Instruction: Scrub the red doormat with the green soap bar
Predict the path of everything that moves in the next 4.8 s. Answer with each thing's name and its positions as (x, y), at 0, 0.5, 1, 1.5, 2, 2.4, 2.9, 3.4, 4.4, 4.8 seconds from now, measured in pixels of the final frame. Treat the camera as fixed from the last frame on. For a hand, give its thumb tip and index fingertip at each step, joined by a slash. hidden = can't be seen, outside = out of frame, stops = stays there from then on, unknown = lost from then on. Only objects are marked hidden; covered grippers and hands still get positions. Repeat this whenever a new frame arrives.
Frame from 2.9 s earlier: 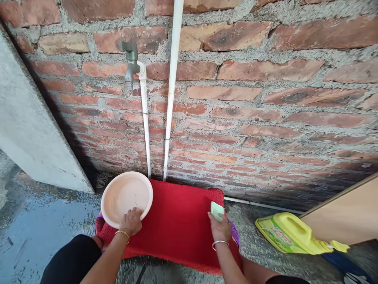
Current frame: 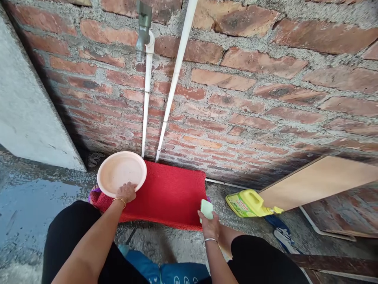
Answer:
pale green soap bar: hidden hidden hidden (170, 217) (141, 223) (168, 231) (151, 210) (158, 205) (185, 204) (148, 195)

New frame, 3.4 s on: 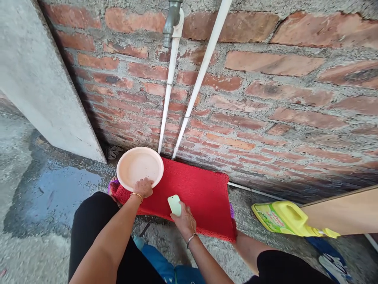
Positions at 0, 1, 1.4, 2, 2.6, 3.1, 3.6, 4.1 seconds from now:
pale green soap bar: (175, 205) (204, 209) (164, 193) (207, 200) (197, 186) (195, 174) (193, 163) (192, 168)
right hand: (173, 213)/(176, 202) (200, 213)/(206, 211) (164, 203)/(166, 193) (202, 202)/(208, 202) (193, 193)/(199, 189) unknown

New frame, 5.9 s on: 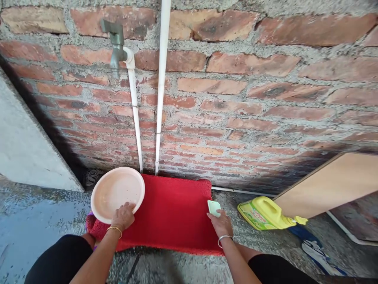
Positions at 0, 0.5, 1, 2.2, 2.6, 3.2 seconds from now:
pale green soap bar: (214, 208) (183, 189) (219, 206) (194, 214) (157, 227) (210, 229)
right hand: (202, 203)/(206, 201) (183, 197)/(187, 191) (210, 209)/(213, 207) (191, 222)/(195, 215) (155, 244)/(158, 230) (205, 235)/(208, 236)

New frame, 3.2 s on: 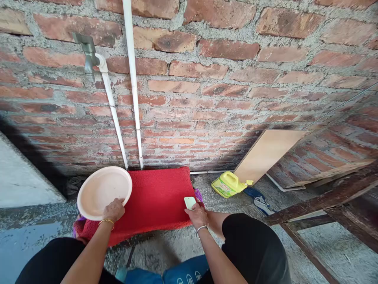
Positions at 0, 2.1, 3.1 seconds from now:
pale green soap bar: (190, 203) (181, 191) (160, 183)
right hand: (187, 208)/(189, 208) (169, 194)/(173, 191) (154, 187)/(159, 186)

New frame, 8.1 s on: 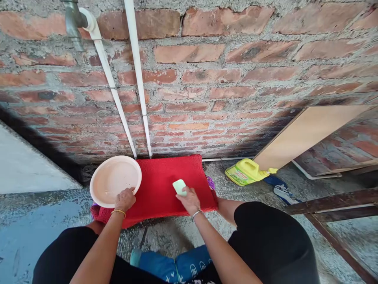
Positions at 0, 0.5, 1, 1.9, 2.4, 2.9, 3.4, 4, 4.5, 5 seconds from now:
pale green soap bar: (180, 188) (207, 188) (204, 186) (210, 196) (188, 198) (166, 200) (160, 197) (148, 194) (146, 194) (148, 184)
right hand: (178, 195)/(181, 192) (200, 191)/(204, 192) (200, 190)/(205, 191) (207, 205)/(210, 198) unknown

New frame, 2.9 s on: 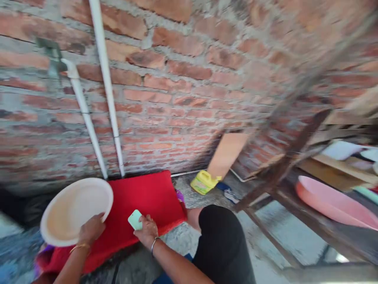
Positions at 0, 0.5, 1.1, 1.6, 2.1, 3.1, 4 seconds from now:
pale green soap bar: (136, 220) (129, 218) (116, 218) (114, 218) (116, 207) (152, 191) (131, 193)
right hand: (134, 235)/(137, 222) (126, 228)/(129, 222) (119, 219)/(117, 216) (116, 220)/(115, 216) (119, 206)/(118, 204) (153, 191)/(150, 190) (128, 198)/(131, 194)

